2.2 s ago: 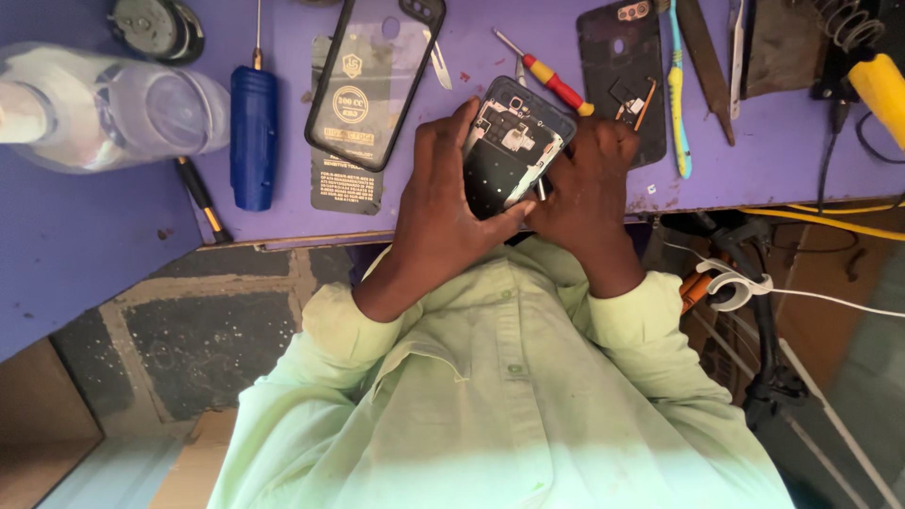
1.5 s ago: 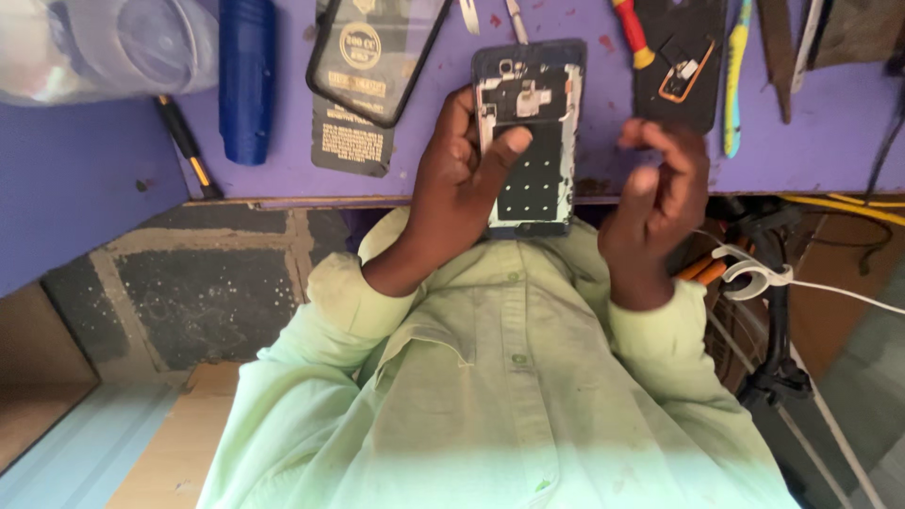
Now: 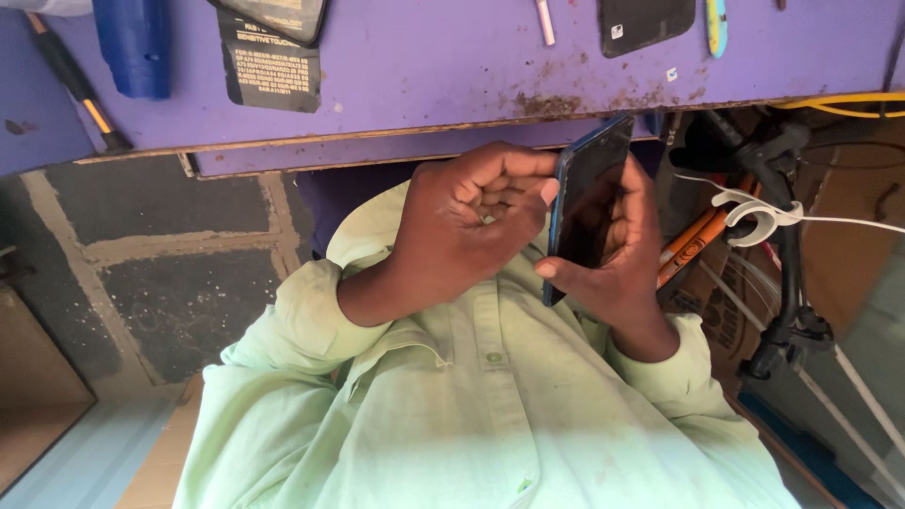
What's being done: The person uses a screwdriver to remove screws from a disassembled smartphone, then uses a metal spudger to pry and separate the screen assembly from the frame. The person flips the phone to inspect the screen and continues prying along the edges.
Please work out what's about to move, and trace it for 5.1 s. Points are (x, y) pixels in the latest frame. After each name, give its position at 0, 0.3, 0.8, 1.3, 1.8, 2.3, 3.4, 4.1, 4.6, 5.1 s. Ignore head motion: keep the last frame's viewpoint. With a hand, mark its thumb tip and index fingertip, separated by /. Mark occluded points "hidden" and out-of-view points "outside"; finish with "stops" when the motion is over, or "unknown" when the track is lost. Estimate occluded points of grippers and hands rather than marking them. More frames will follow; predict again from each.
blue smartphone without back cover: (587, 205) (601, 204) (622, 173) (626, 138) (602, 166) (598, 169) (601, 170) (600, 183) (577, 182) (566, 206)
left hand: (548, 193)/(560, 167) (550, 200)/(560, 177) (560, 232)/(570, 118) (543, 188)/(552, 130) (547, 145)/(571, 85) (540, 152)/(560, 98) (538, 163)/(552, 112) (520, 182)/(536, 149) (491, 194)/(507, 172) (469, 214)/(510, 127)
right hand: (543, 267)/(605, 149) (553, 267)/(637, 153) (606, 189)/(660, 122) (627, 149)/(657, 86) (598, 178)/(637, 99) (589, 180)/(623, 102) (588, 185)/(629, 103) (593, 208)/(637, 115) (577, 212)/(571, 108) (565, 235)/(547, 127)

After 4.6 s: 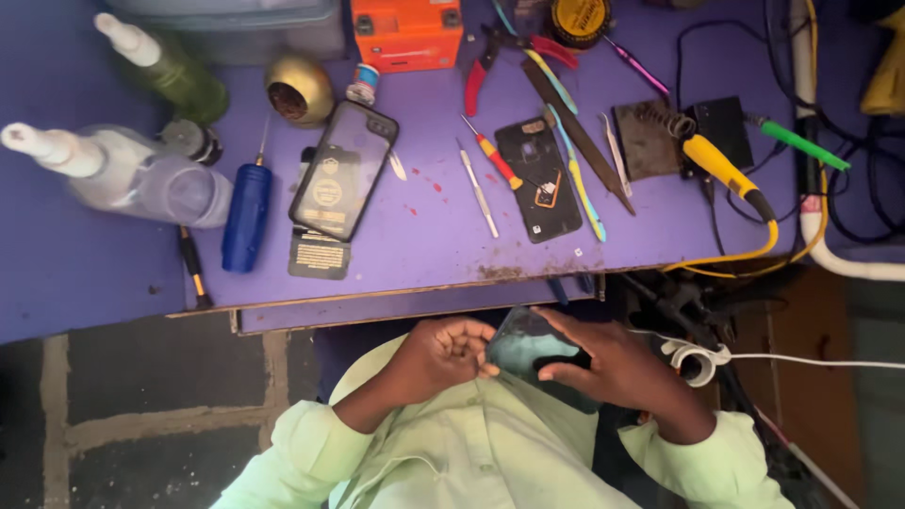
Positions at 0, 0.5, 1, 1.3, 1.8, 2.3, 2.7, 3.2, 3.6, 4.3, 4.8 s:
blue smartphone without back cover: (544, 356) (537, 368) (536, 366) (544, 370) (519, 390) (517, 391) (515, 395) (515, 393) (540, 366) (549, 227) (573, 243)
left hand: (483, 359)/(495, 345) (467, 367)/(501, 310) (476, 356)/(506, 318) (481, 356)/(506, 327) (469, 382)/(489, 357) (469, 393)/(491, 361) (467, 400)/(491, 363) (466, 387)/(488, 361) (487, 355)/(506, 326) (507, 250)/(490, 175) (562, 300)/(555, 203)
right hand: (544, 377)/(540, 306) (536, 391)/(525, 314) (536, 387)/(522, 322) (538, 395)/(520, 335) (529, 418)/(509, 364) (525, 416)/(505, 365) (525, 420)/(507, 370) (526, 420)/(508, 370) (549, 384)/(534, 328) (605, 226)/(603, 206) (610, 216)/(595, 200)

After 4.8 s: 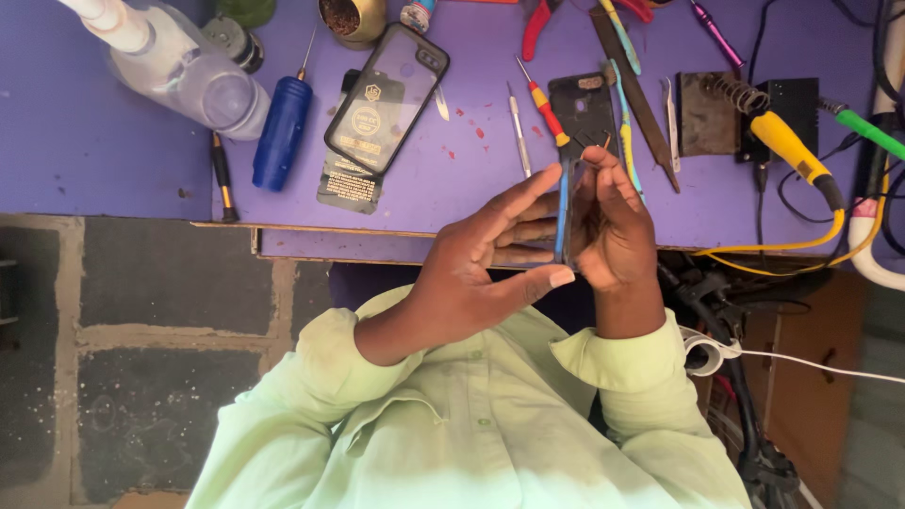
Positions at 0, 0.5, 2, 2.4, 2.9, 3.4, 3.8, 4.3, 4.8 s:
blue smartphone without back cover: (570, 209) (587, 225) (590, 218) (539, 191) (528, 215) (529, 194) (536, 185) (532, 197) (529, 198)
left hand: (559, 280)/(551, 170) (529, 257)/(536, 199) (506, 258)/(528, 199) (490, 194)/(480, 155) (479, 192)/(474, 155) (475, 184)/(464, 159) (480, 195)/(465, 173) (477, 205)/(461, 184) (477, 210)/(457, 193)
right hand: (610, 174)/(594, 155) (637, 179)/(633, 151) (636, 176)/(652, 144) (630, 203)/(630, 134) (608, 269)/(616, 170) (600, 256)/(624, 164) (581, 221)/(632, 162) (591, 230)/(622, 173) (582, 230)/(615, 178)

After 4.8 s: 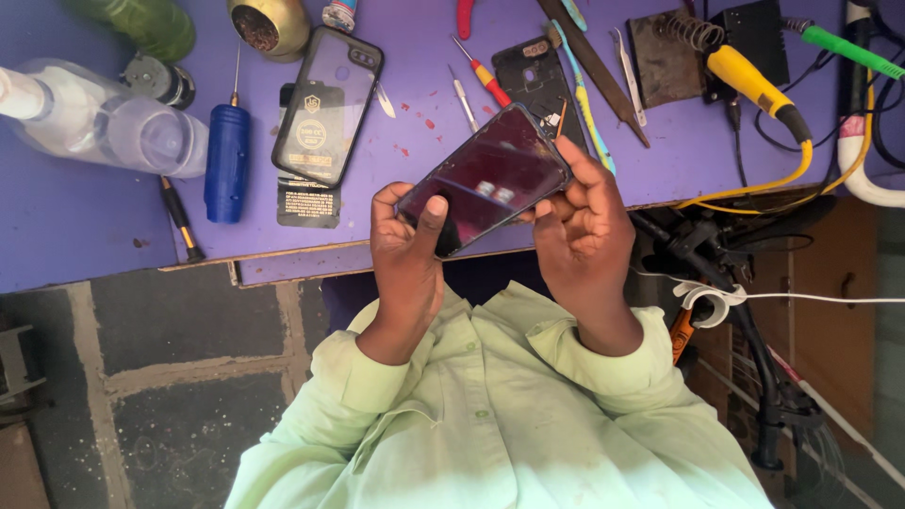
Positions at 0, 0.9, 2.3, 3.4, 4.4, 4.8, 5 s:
blue smartphone without back cover: (484, 180) (476, 181) (466, 180) (449, 185) (434, 166) stops
left hand: (435, 202)/(415, 187) (439, 186)/(420, 160) (421, 149)/(406, 128) (409, 155)/(392, 140) (413, 141)/(388, 118) (403, 137)/(395, 117) (406, 141)/(402, 122)
right hand: (543, 202)/(565, 141) (561, 210)/(565, 182) (524, 242)/(559, 176) (529, 221)/(537, 189) (500, 219)/(511, 184) (489, 218)/(510, 169) (496, 219)/(514, 173)

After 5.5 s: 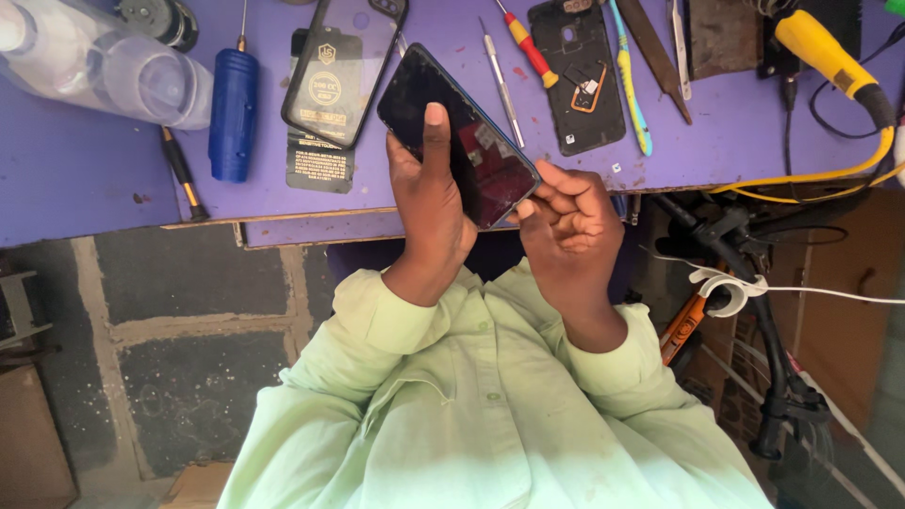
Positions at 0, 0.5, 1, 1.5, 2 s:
blue smartphone without back cover: (458, 136) (455, 137) (472, 144) (478, 159) (495, 195)
left hand: (426, 115)/(404, 102) (444, 114)/(410, 79) (486, 126)/(457, 94) (495, 141)/(469, 106) (516, 173)/(497, 130)
right hand: (526, 204)/(540, 165) (540, 207)/(539, 186) (540, 226)/(542, 181) (533, 220)/(535, 165) (543, 202)/(569, 93)

